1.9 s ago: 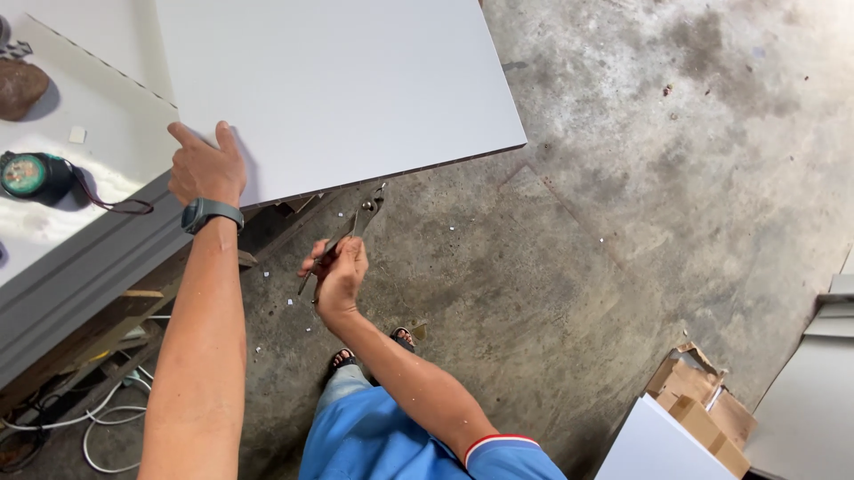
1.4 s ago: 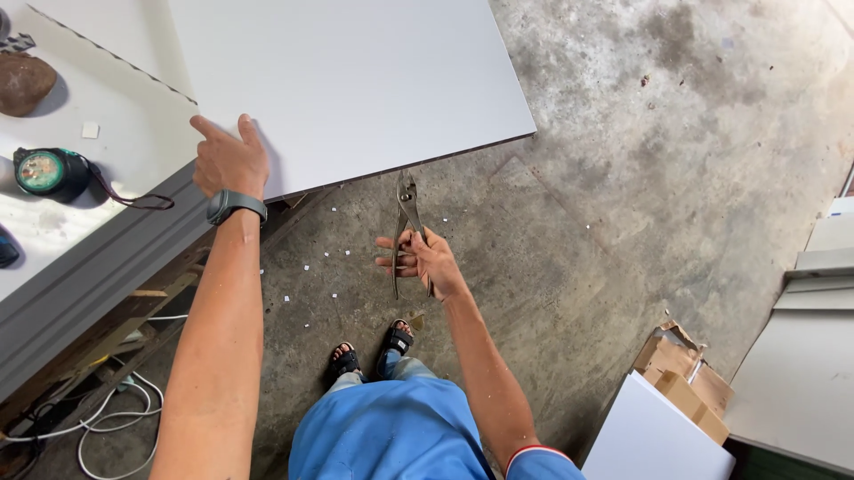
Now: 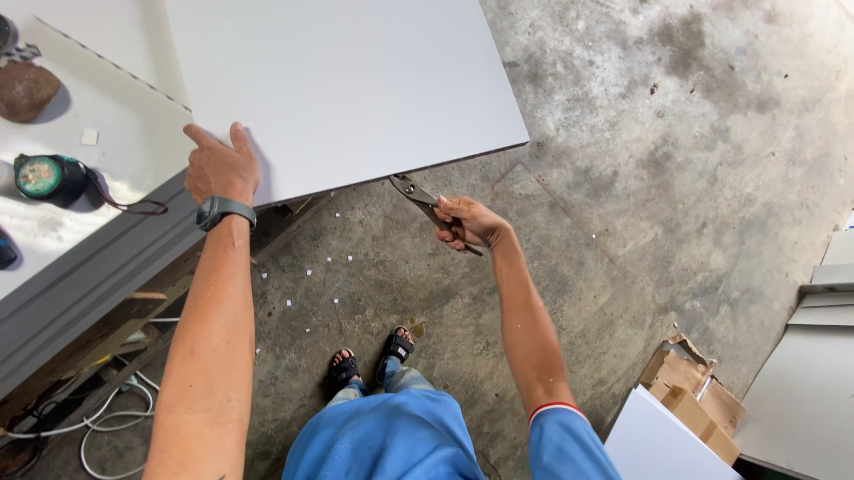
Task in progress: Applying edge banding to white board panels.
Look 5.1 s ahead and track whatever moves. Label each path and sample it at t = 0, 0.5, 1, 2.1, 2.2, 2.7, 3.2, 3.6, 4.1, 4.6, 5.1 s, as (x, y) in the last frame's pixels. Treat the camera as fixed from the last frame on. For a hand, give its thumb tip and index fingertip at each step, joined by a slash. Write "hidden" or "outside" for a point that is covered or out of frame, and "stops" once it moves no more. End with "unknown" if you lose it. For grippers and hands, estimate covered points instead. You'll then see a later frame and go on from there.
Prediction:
metal slip-joint pliers: (432, 211) (351, 214) (395, 223) (420, 222) (421, 224) (418, 219) (405, 221) (366, 228) (435, 222) (453, 205) (429, 218)
left hand: (236, 125)/(185, 125) (238, 120)/(189, 124) (284, 118)/(251, 83) (340, 192)/(351, 121) (340, 192)/(350, 121) (342, 191)/(351, 122) (335, 187)/(352, 122) (331, 193)/(358, 125) (377, 193)/(372, 123) (373, 188)/(379, 116) (363, 180)/(380, 117)
right hand: (443, 192)/(452, 217) (362, 211)/(337, 221) (394, 231)/(383, 228) (425, 228)/(418, 237) (426, 229)/(418, 239) (430, 205)/(426, 229) (415, 215)/(399, 237) (379, 232)/(357, 243) (440, 226)/(427, 233) (464, 188)/(466, 213) (436, 213)/(427, 233)

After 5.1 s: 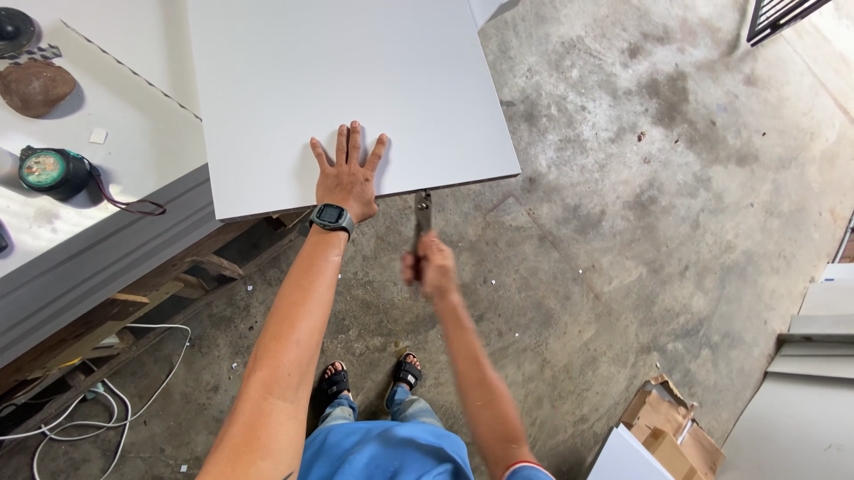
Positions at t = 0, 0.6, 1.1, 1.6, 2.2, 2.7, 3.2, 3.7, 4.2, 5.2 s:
metal slip-joint pliers: (422, 235) (433, 243) (445, 266) (453, 236) (449, 236) (448, 232) (458, 231) (443, 228) (403, 244) (465, 231)
left hand: (362, 192)/(384, 134) (365, 191)/(390, 138) (384, 184)/(421, 159) (396, 177)/(420, 156) (390, 174)/(417, 154) (385, 179)/(422, 151) (387, 184)/(428, 155) (378, 196)/(425, 156) (403, 180)/(412, 154) (418, 193)/(449, 145)
right hand: (429, 231)/(419, 250) (444, 247)/(430, 266) (440, 292)/(438, 280) (452, 262)/(446, 247) (449, 263)/(442, 246) (448, 253)/(442, 244) (472, 219)/(470, 241) (459, 222)/(446, 246) (418, 249)/(396, 255) (472, 236)/(460, 246)

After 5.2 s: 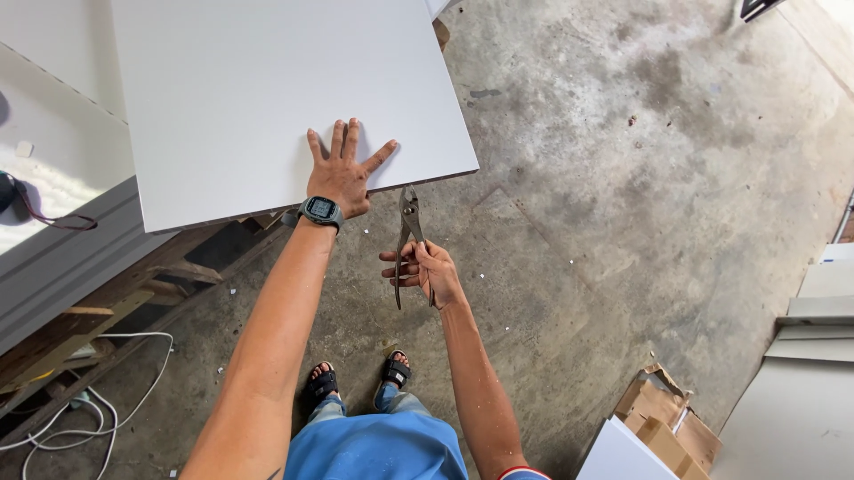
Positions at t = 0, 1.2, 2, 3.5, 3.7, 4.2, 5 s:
metal slip-joint pliers: (412, 237) (420, 226) (407, 244) (381, 221) (378, 202) (419, 237) (440, 222)
left hand: (364, 196)/(394, 143) (357, 193)/(395, 140) (378, 201)/(396, 141) (397, 169)/(404, 140) (403, 162)/(406, 143) (394, 187)/(418, 142) (391, 182)/(417, 141)
right hand: (420, 242)/(407, 253) (423, 227)/(424, 239) (405, 253)/(395, 254) (392, 220)/(374, 231) (378, 218)/(354, 222) (412, 247)/(401, 246) (454, 211)/(447, 233)

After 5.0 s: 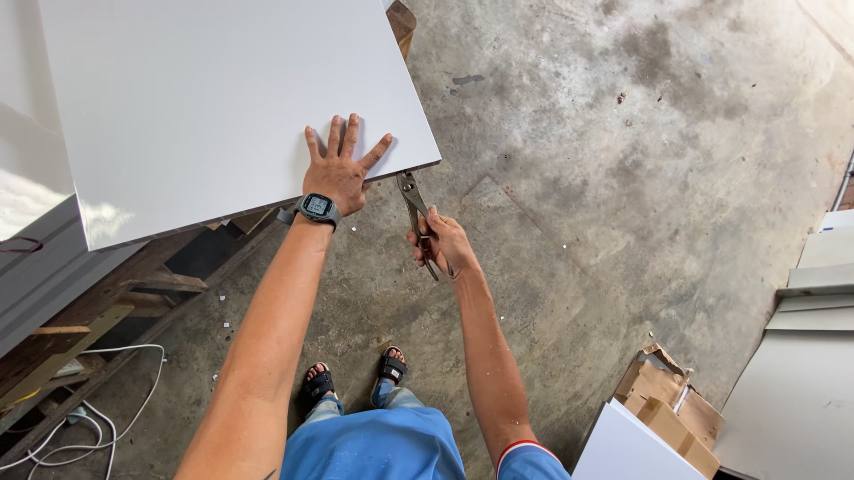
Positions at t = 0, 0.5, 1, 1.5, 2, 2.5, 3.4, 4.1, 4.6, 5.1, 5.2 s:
metal slip-joint pliers: (420, 219) (439, 204) (363, 211) (414, 228) (427, 220) (431, 212) (430, 210) (401, 221) (432, 216) (434, 198) (433, 198)
left hand: (367, 179)/(390, 135) (364, 187)/(390, 135) (391, 163)/(389, 139) (357, 170)/(392, 130) (355, 174)/(389, 135) (354, 175)/(387, 133) (355, 190)/(386, 135) (352, 190)/(386, 136) (348, 178)/(382, 134) (334, 169)/(379, 128) (337, 171)/(378, 126)
right hand: (435, 206)/(428, 229) (448, 188)/(453, 213) (367, 217)/(340, 228) (412, 244)/(404, 241) (431, 226)/(422, 231) (447, 204)/(442, 229) (440, 199)/(434, 222) (396, 232)/(385, 234) (436, 225)/(427, 225) (446, 197)/(437, 212) (451, 185)/(442, 208)

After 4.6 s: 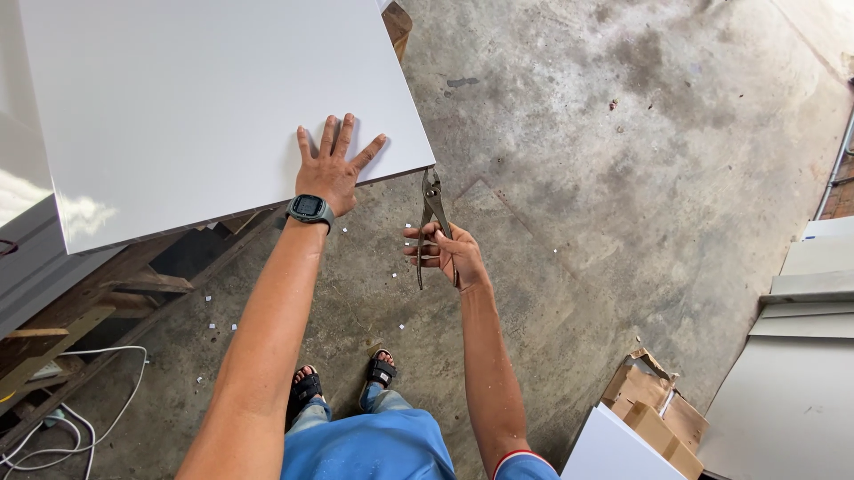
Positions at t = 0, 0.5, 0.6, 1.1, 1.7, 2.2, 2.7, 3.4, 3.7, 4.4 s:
metal slip-joint pliers: (434, 221) (436, 203) (434, 202) (439, 198) (450, 194) (429, 286) (259, 88) (205, 26) (206, 31) (201, 67)
left hand: (348, 180)/(385, 136) (334, 170)/(382, 130) (337, 171)/(381, 128) (346, 173)/(380, 124) (346, 168)/(387, 124) (343, 193)/(364, 134) (240, 180)/(177, 120) (168, 161)/(165, 161) (30, 175)/(19, 161) outside
right hand: (437, 231)/(428, 230) (447, 202)/(438, 217) (452, 190)/(443, 213) (454, 183)/(423, 204) (462, 176)/(439, 204) (420, 294)/(410, 290) (265, 127)/(283, 77) (217, 68)/(238, 23) (227, 88)/(247, 34) (222, 102)/(249, 50)

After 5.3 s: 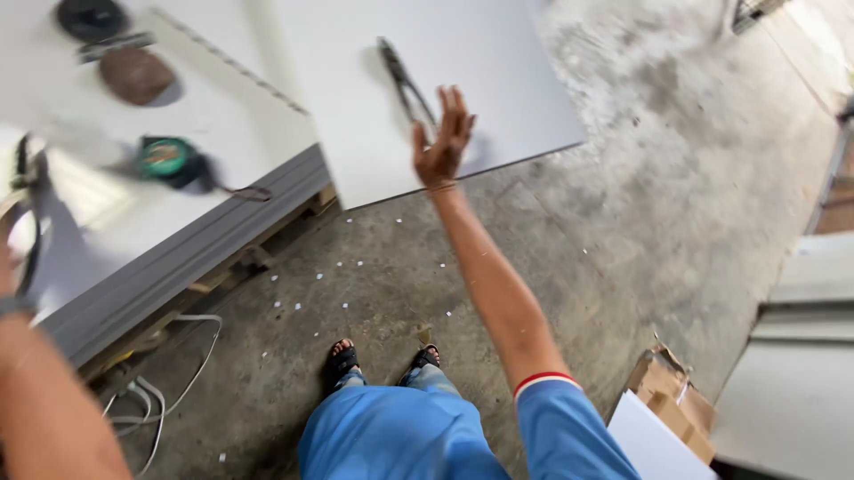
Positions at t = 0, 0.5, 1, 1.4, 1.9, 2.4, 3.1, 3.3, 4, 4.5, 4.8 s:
blue and black utility knife: (27, 200) (448, 291) (552, 217) (541, 203) (543, 191) (541, 186) (553, 185) (556, 186) (544, 186) (558, 186) (567, 186)
left hand: (70, 178)/(35, 162) (426, 306)/(436, 287) (462, 197)/(467, 143) (443, 188)/(459, 141) stops
right hand: (419, 121)/(443, 90) (448, 278)/(421, 266) (535, 220)/(537, 191) (505, 202)/(520, 161) (505, 197)/(515, 150) (501, 194)/(510, 150) (517, 193)/(526, 145) (520, 194)/(527, 145) (507, 189)/(518, 147) (519, 186)/(533, 152) (532, 191)/(545, 142)

